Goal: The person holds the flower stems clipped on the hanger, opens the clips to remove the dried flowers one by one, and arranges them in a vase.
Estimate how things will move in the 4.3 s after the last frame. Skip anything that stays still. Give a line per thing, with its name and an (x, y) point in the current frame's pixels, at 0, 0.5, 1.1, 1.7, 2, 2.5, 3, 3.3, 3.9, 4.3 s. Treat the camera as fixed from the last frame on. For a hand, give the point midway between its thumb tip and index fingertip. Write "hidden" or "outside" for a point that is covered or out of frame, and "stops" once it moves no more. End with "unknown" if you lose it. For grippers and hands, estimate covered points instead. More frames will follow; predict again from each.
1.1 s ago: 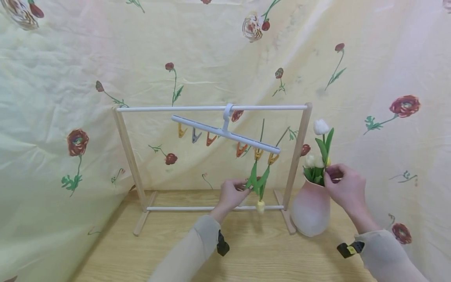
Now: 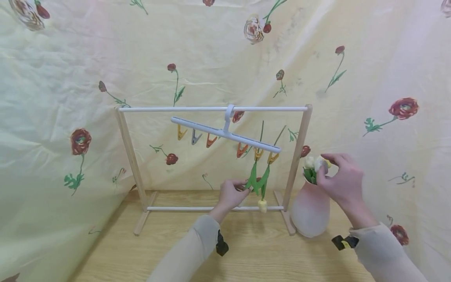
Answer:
white tulip: (253, 178) (253, 177) (253, 178) (254, 177) (255, 178) (255, 179) (256, 180) (253, 184) (237, 197) (224, 217)
left hand: (257, 187) (258, 187) (257, 187) (258, 188) (259, 188) (261, 190) (263, 193) (258, 194) (236, 207) (219, 222)
right hand: (330, 160) (309, 157) (283, 162) (271, 162) (270, 161) (266, 156) stops

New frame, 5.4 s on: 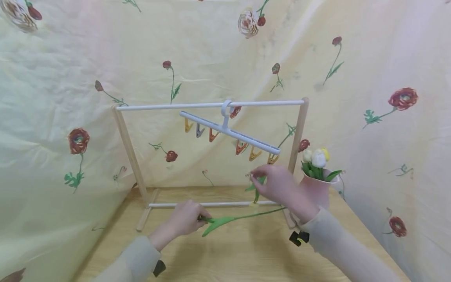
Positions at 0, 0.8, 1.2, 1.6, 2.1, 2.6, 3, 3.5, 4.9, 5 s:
white tulip: (225, 221) (223, 221) (223, 222) (224, 219) (237, 201) (273, 145) (317, 122) (328, 125) (321, 164) (320, 163)
left hand: (216, 221) (218, 220) (218, 221) (220, 218) (224, 207) (241, 198) (251, 192) (263, 188) (276, 191) (276, 191)
right hand: (258, 177) (237, 220) (237, 222) (240, 218) (254, 201) (290, 155) (328, 131) (335, 135) (336, 157) (330, 155)

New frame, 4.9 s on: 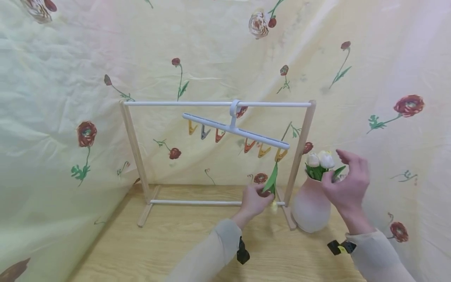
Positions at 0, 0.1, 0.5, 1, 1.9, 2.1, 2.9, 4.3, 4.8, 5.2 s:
pale yellow tulip: (272, 179) (272, 180) (272, 181) (272, 181) (268, 187) (261, 189) (240, 212) (231, 211) (234, 208) (247, 192)
left hand: (280, 192) (280, 192) (280, 193) (281, 197) (274, 203) (265, 204) (231, 215) (226, 212) (228, 210) (230, 208)
right hand: (343, 160) (337, 157) (309, 151) (289, 155) (286, 157) (286, 157) (284, 158) (246, 213) (250, 207) (264, 189)

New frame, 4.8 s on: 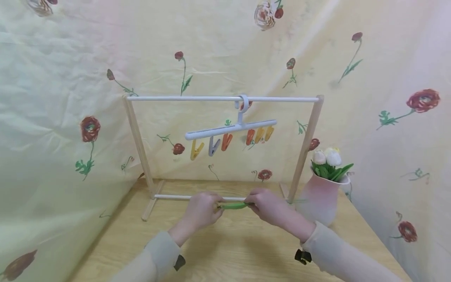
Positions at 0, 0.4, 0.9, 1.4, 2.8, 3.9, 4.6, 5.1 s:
pale yellow tulip: (237, 205) (251, 189) (289, 133) (337, 115) (372, 136) (406, 141) (380, 138) (377, 142)
left hand: (232, 207) (233, 205) (236, 204) (254, 205) (311, 193) (320, 188) (320, 190) (324, 191)
right hand: (254, 205) (268, 187) (305, 144) (343, 125) (372, 145) (406, 140) (377, 146) (376, 151)

